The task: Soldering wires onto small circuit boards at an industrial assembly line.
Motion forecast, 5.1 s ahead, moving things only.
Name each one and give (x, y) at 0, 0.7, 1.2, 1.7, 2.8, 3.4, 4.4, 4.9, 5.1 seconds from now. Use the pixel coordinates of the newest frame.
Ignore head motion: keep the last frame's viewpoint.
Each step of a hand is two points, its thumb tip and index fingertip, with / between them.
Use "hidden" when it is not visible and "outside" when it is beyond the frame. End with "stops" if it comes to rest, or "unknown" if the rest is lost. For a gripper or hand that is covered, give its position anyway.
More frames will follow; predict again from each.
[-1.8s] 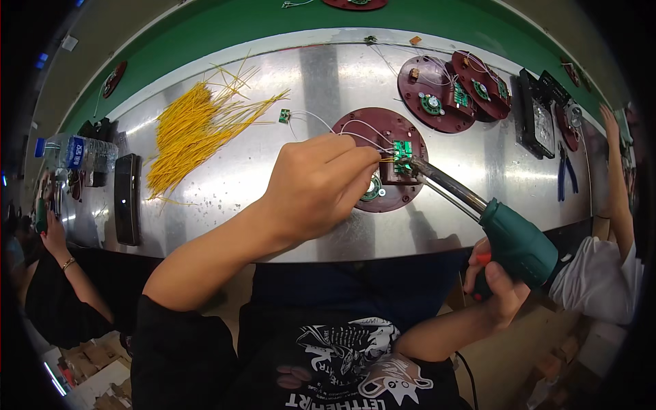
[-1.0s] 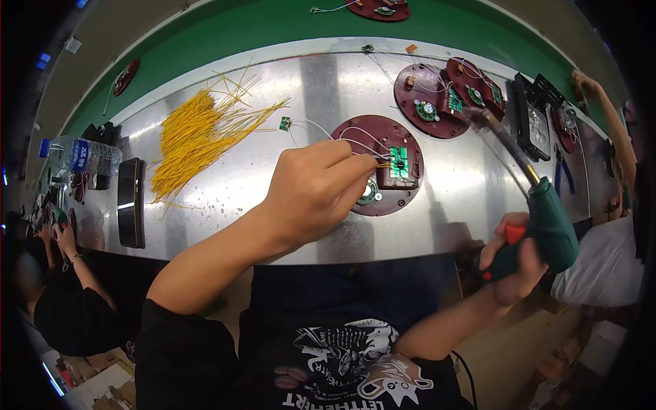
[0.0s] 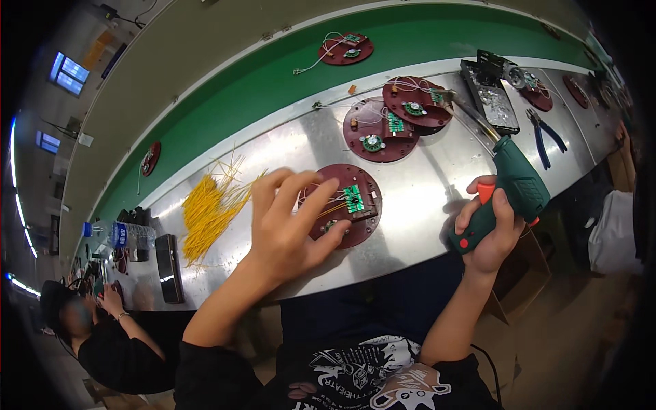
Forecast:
green soldering gun: (518, 181) (531, 205) (535, 220) (539, 213) (514, 183) (510, 186) (508, 181) stops
maroon disc with circuit board: (340, 205) (300, 55) (335, 43) stops
maroon disc with circuit board: (345, 49) (345, 49) (366, 46) (360, 151) (327, 220) stops
short yellow wires: hidden hidden hidden hidden hidden hidden (211, 170) (187, 176) (180, 176)
left hand: (337, 217)/(331, 188) (276, 67)/(267, 59) (384, 42)/(357, 37) (360, 175)/(361, 127) (211, 210)/(212, 206) (212, 185)/(206, 170) (206, 177)/(207, 175) (184, 165)/(186, 162) (163, 160)/(164, 156)
right hand: (504, 190)/(485, 178) (515, 203)/(501, 185) (513, 214)/(503, 192) (517, 206)/(505, 188) (493, 190)/(477, 177) (488, 196)/(474, 178) (484, 190)/(470, 176) stops

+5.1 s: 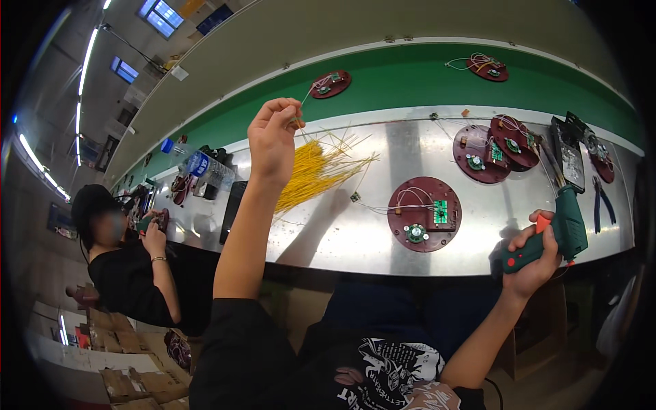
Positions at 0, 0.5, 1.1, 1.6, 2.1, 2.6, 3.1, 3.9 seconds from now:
green soldering gun: (569, 222) (563, 224) (540, 281) (531, 274) (533, 272) (534, 267) (548, 271) (545, 273)
short yellow wires: (300, 129) (361, 170) (430, 210) (431, 213) (430, 213) (430, 212) (431, 212) (417, 192)
left hand: (288, 108)/(291, 105) (367, 161)/(368, 153) (414, 217)/(421, 209) (413, 220)/(420, 210) (416, 220)/(418, 212) (417, 221)/(419, 213) (417, 223)/(420, 214) (404, 197)/(405, 191)
right hand: (551, 227)/(542, 212) (547, 233)/(540, 212) (518, 303)/(517, 276) (508, 300)/(509, 273) (511, 294)/(512, 269) (511, 291)/(512, 269) (523, 294)/(525, 271) (519, 293)/(520, 269)

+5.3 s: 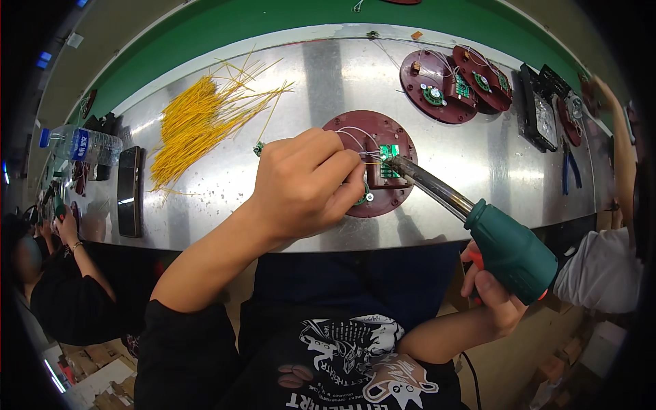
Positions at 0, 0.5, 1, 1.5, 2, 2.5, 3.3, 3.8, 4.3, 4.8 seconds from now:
green soldering gun: (511, 251) (520, 256) (536, 257) (535, 255) (537, 255) (533, 256) (516, 253) (515, 250) (516, 249) (532, 248)
left hand: (351, 166)/(353, 162) (352, 167)/(352, 162) (353, 166)/(350, 165) (352, 168)/(352, 164) (350, 169)/(348, 168) (349, 172)/(355, 161) (352, 179)/(357, 169) stops
right hand: (479, 281)/(480, 237) (488, 283)/(488, 237) (501, 284)/(498, 235) (502, 279)/(498, 233) (503, 279)/(500, 232) (503, 283)/(499, 235) (490, 282)/(489, 231) (487, 280)/(486, 230) (490, 278)/(486, 239) (502, 278)/(500, 232)

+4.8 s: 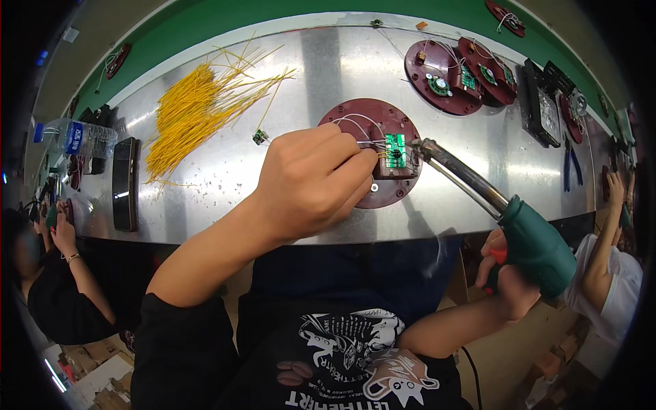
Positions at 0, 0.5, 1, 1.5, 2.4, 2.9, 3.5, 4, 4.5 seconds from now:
green soldering gun: (537, 244) (553, 196) (562, 204) (569, 210) (568, 277) (574, 278) (588, 239) (587, 205) (583, 188)
maroon disc with circuit board: (369, 153) (369, 153) (369, 153) (385, 149) outside stops
maroon disc with circuit board: (506, 17) (506, 17) (506, 17) (506, 17) (506, 17) (582, 51) (431, 98) (385, 140) (379, 132)
left hand: (359, 169)/(362, 161) (359, 169)/(364, 162) (362, 165)/(368, 157) (374, 158)/(383, 128) (532, 29)/(520, 12) (537, 11)/(526, 6) (425, 65)/(450, 46) (357, 126)/(393, 107) (366, 154)/(387, 131)
right hand: (507, 273)/(505, 226) (534, 208)/(516, 174) unknown

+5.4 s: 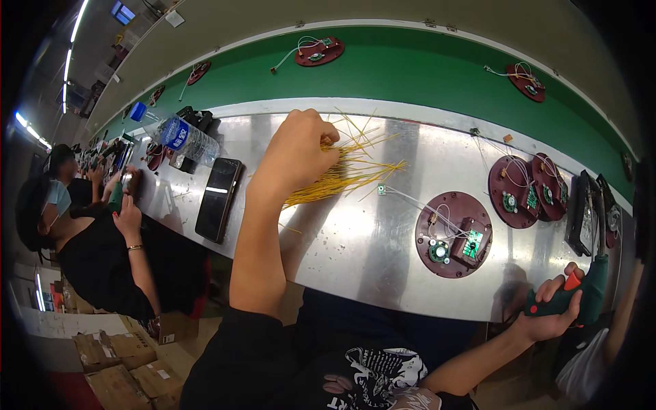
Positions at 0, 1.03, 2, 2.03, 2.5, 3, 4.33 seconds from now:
green soldering gun: (592, 291) (591, 295) (537, 332) stops
short yellow wires: (338, 148) (341, 107) (459, 239) (459, 240) (460, 240) hidden (461, 241)
left hand: (328, 144)/(333, 136) (334, 117)/(344, 90) (443, 239)/(451, 235) stops
right hand: (579, 292)/(576, 266) (576, 296)/(574, 269) (514, 351)/(518, 315) (513, 352)/(518, 317) (513, 346)/(514, 316) stops

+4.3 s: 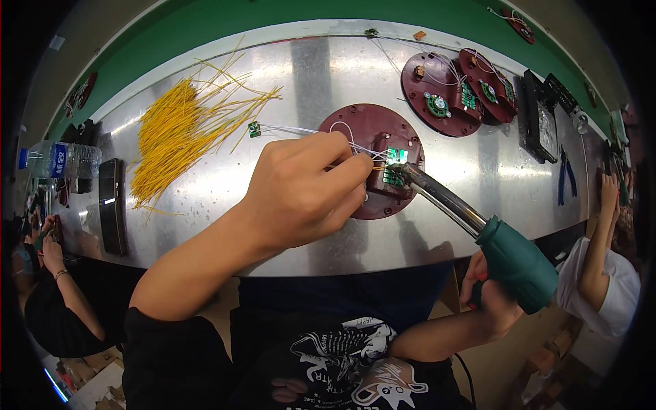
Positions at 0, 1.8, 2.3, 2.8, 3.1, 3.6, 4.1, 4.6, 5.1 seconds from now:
green soldering gun: (517, 262) (517, 262) (517, 260) (520, 259) (518, 259) (518, 254) (529, 258) (557, 232) (559, 208)
right hand: (489, 289)/(483, 254) (491, 287)/(483, 255) (490, 285)/(483, 256) (491, 286)/(485, 254) (492, 284)/(486, 254) (494, 282)/(485, 250) (503, 286)/(494, 252) (539, 251)/(521, 213) (546, 217)/(527, 191)

